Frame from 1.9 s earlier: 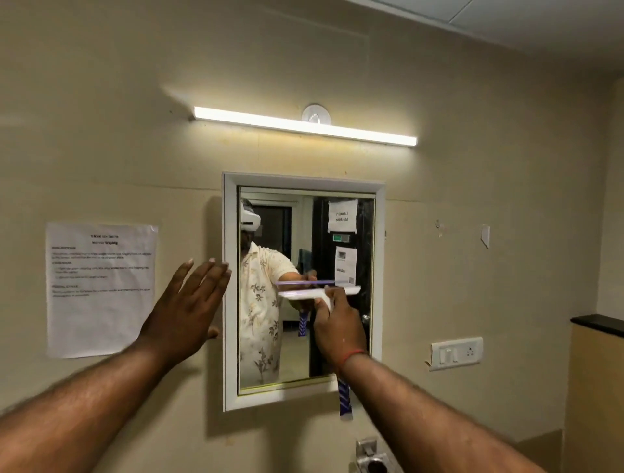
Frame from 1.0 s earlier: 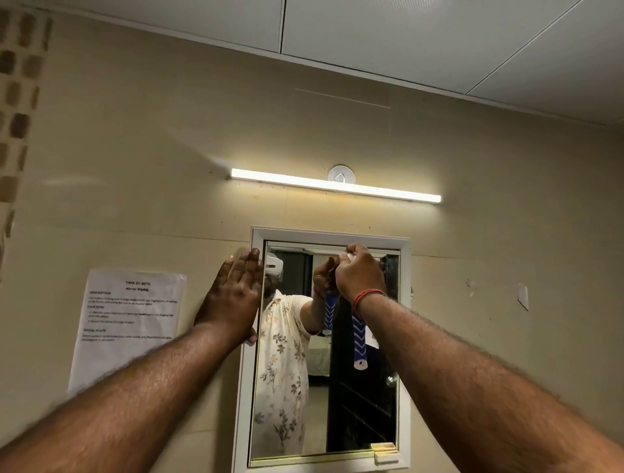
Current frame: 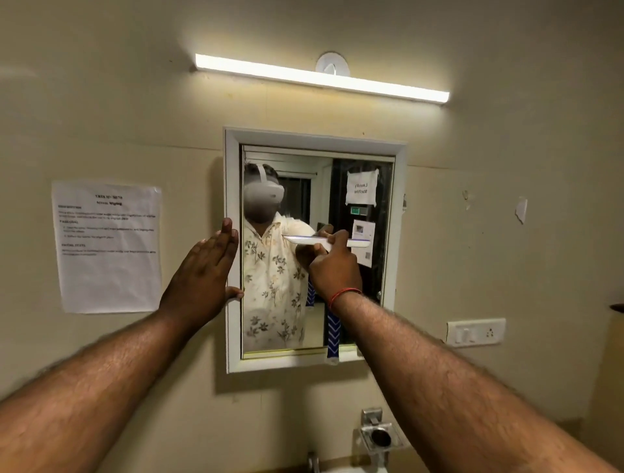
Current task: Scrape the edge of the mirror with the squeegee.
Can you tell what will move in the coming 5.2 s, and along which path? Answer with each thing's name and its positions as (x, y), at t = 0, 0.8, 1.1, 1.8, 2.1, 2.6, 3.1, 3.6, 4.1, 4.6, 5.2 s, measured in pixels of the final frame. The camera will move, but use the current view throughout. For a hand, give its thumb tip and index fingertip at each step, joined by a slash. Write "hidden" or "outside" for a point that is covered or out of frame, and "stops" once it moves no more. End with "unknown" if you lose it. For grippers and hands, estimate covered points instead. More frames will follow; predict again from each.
white squeegee with blue handle: (332, 280) (329, 358) (327, 378) (330, 386) (339, 378) (324, 254) (304, 201) (299, 195) (294, 195) (296, 196) (292, 260)
left hand: (243, 296)/(231, 226) (238, 352)/(231, 289) (236, 369)/(231, 302) (221, 420)/(229, 333) (189, 406)/(209, 315) (239, 254)/(227, 158) (242, 241)/(221, 138) (242, 242)/(225, 141) (240, 239)/(226, 148) (240, 241)/(225, 155) (236, 305)/(225, 213)
right hand: (321, 253)/(328, 237) (317, 331)/(324, 318) (313, 348)/(321, 336) (310, 354)/(319, 341) (306, 342)/(316, 341) (300, 211)/(300, 200) (292, 160)/(288, 152) (280, 155)/(274, 145) (275, 156)/(269, 143) (282, 157)/(278, 146) (276, 224)/(272, 212)

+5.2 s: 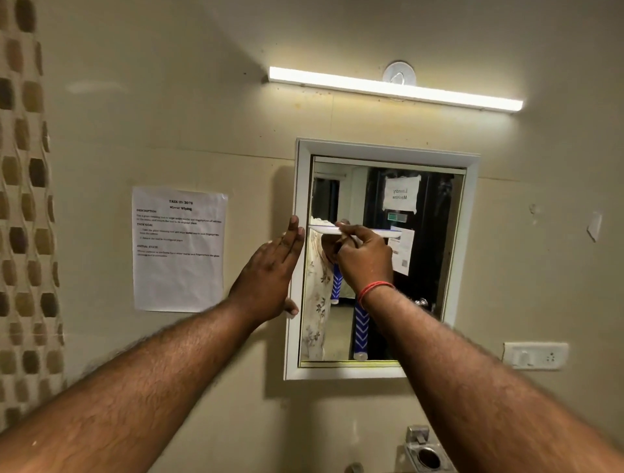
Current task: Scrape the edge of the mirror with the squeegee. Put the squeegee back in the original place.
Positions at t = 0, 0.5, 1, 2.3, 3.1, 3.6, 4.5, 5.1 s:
white squeegee with blue handle: (360, 273) (357, 331) (351, 383) (349, 405) (377, 470) outside outside outside
left hand: (302, 315)/(298, 224) (291, 380)/(294, 289) (289, 428)/(290, 335) (295, 453)/(289, 362) outside/(298, 392) outside outside outside
right hand: (344, 236)/(340, 224) (342, 299)/(337, 285) (338, 352)/(335, 336) (336, 375)/(332, 363) (356, 430)/(353, 429) outside outside outside

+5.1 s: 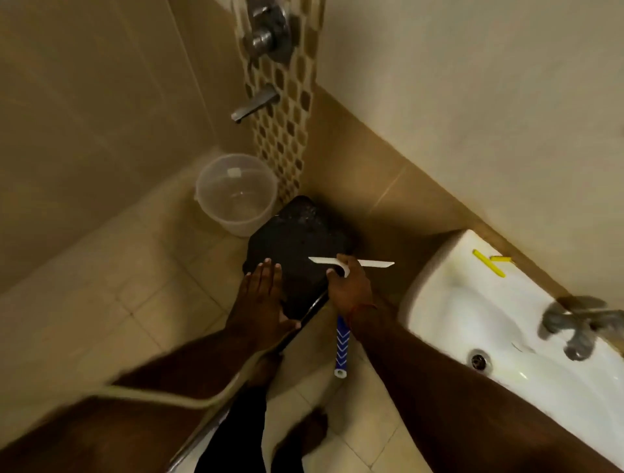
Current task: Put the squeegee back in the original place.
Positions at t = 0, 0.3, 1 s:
white squeegee with blue handle: (346, 296) (329, 270) (308, 237)
left hand: (304, 318)/(275, 261) (298, 299)/(275, 247) (293, 288)/(276, 239)
right hand: (324, 269)/(333, 259) (314, 259)/(326, 241) (295, 237)/(295, 222)

